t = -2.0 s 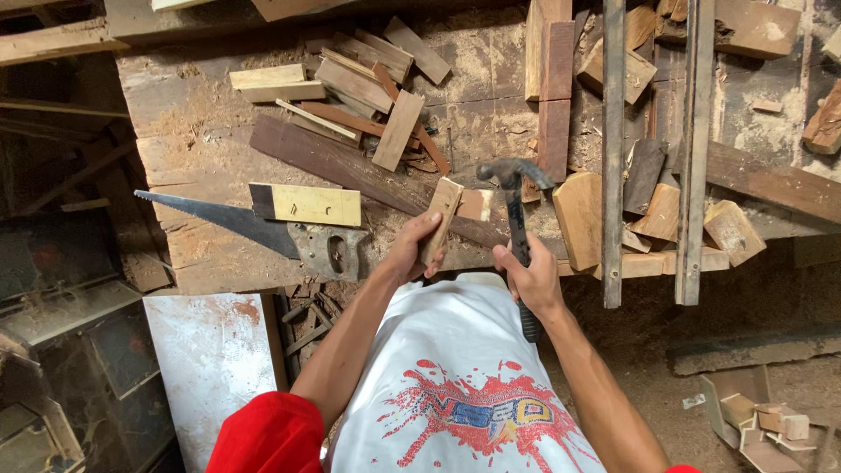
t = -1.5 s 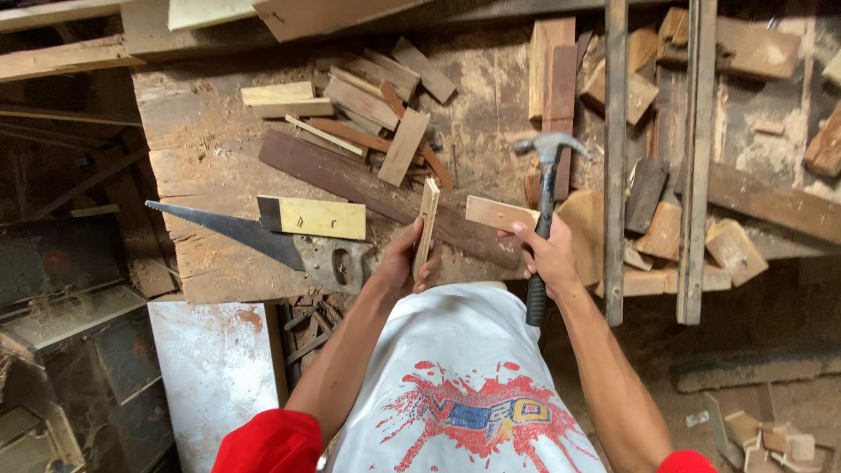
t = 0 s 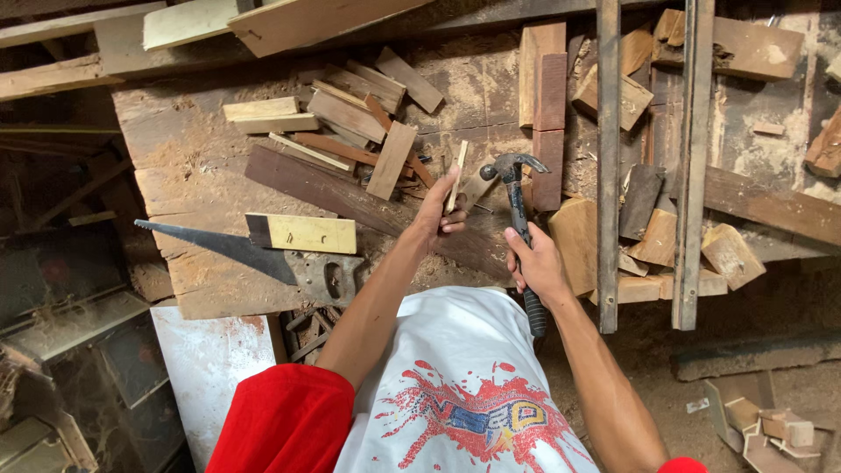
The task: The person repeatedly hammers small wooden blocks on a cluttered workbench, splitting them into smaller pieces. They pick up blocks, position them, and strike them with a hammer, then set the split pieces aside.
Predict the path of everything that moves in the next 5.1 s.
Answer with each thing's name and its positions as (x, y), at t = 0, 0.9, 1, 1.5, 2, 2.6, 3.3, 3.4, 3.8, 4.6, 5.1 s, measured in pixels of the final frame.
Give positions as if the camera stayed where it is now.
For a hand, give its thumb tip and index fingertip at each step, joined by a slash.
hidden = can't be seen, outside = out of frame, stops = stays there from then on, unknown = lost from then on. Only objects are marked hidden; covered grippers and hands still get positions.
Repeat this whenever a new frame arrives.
claw hammer with black handle: (520, 221) (526, 185) (525, 178) (529, 149) (510, 156) (518, 165) (512, 154) (512, 141) (518, 117) (509, 132) (509, 136)
light brown wooden block: (457, 176) (473, 136) (474, 132) (479, 135) (473, 143) (477, 133) (477, 133) (479, 133) (482, 128) (476, 136) (477, 136)
left hand: (457, 175)/(452, 191) (470, 143)/(462, 136) (466, 146)/(462, 139) (474, 153)/(467, 147) (473, 152)/(468, 141) (472, 148)/(465, 139) (480, 145)/(465, 113) (484, 145)/(467, 115) (486, 140)/(463, 110) stops
right hand: (508, 231)/(511, 244) (513, 191)/(519, 203) (512, 185)/(519, 199) (517, 165)/(526, 163) (505, 167)/(510, 175) (524, 169)/(507, 186) (506, 164)/(510, 178) (504, 151)/(511, 162) (511, 134)/(519, 140) (508, 138)/(518, 144) (503, 142)/(511, 150)

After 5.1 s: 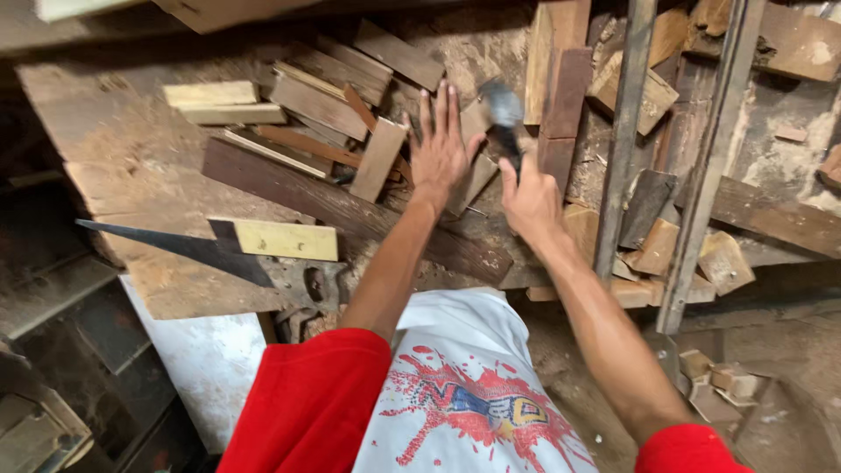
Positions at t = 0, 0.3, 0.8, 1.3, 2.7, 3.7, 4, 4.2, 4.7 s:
claw hammer with black handle: (510, 145) (506, 135) (534, 112) (533, 123) (516, 133) (541, 217) (531, 199) (530, 163) (523, 139)
light brown wooden block: (470, 125) (469, 117) (477, 108) (479, 108) (473, 110) (468, 138) (473, 103) (471, 105) (474, 112)
left hand: (483, 131)/(450, 89) (481, 133)/(448, 88) (483, 126)/(450, 78) (481, 124)/(450, 78) (483, 124)/(448, 76) (460, 141)/(458, 123) (461, 128)/(457, 90) (450, 143)/(461, 101) (468, 147)/(461, 110)
right hand: (503, 157)/(511, 159) (502, 153)/(512, 157) (516, 135)/(527, 139) (523, 151)/(524, 163) (511, 139)/(528, 141) (533, 223)/(536, 228) (521, 207)/(526, 216) (524, 183)/(528, 194) (502, 163)/(514, 169)

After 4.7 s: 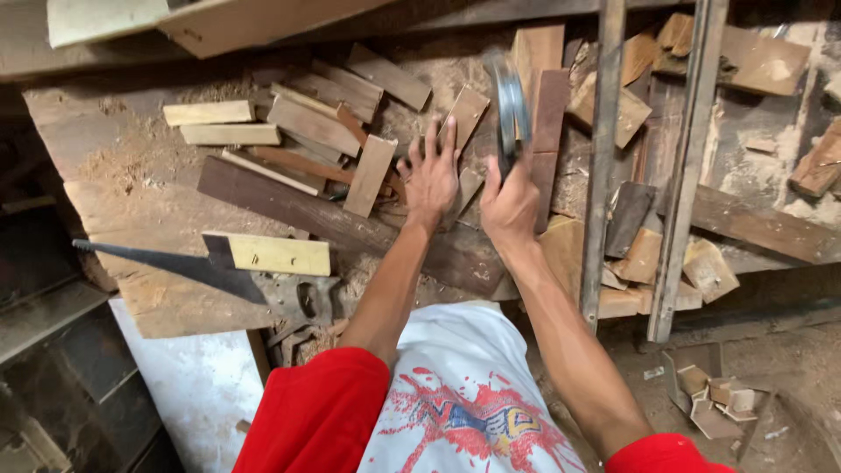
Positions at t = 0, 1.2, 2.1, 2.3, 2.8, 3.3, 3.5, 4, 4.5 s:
claw hammer with black handle: (509, 138) (523, 207) (529, 142) (502, 170) (566, 111) (565, 113) (510, 144) (494, 145) (522, 120)
left hand: (459, 154)/(451, 120) (442, 152)/(439, 126) (450, 156)/(442, 130) (455, 160)/(449, 136) (447, 150)/(438, 132) (452, 167)/(440, 131) stops
right hand: (491, 160)/(501, 168) (512, 219)/(512, 230) (526, 202)/(519, 207) (495, 204)/(500, 232) (511, 173)/(526, 199) (512, 148)/(523, 174) (503, 180)/(508, 192) (492, 185)/(496, 195) (500, 169)/(508, 179)

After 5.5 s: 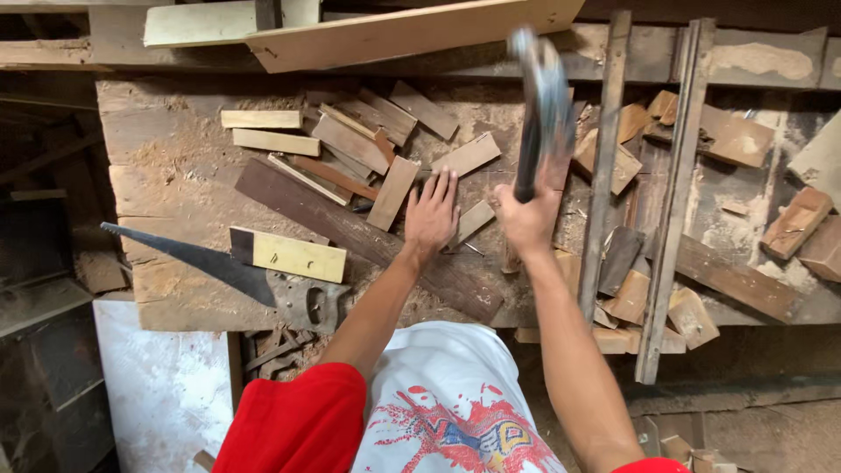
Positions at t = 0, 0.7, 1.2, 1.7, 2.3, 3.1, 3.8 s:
claw hammer with black handle: (534, 138) (493, 191) (509, 178) (518, 207) (505, 234) (441, 289) (413, 283)
pale yellow board with dark marks: (298, 258) (298, 258) (298, 258) (298, 258) (298, 258) (277, 252) (304, 242)
left hand: (455, 208)/(448, 172) (456, 208)/(449, 173) (460, 211)/(447, 175) (460, 211)/(447, 172) (429, 235)/(417, 204) (317, 276)/(286, 262) (313, 300)/(303, 254)
right hand: (501, 191)/(500, 202) (490, 226)/(493, 235) (493, 206)/(497, 218) (508, 249)/(520, 253) (492, 265)/(500, 263) (435, 314)/(438, 315) (408, 313)/(411, 308)

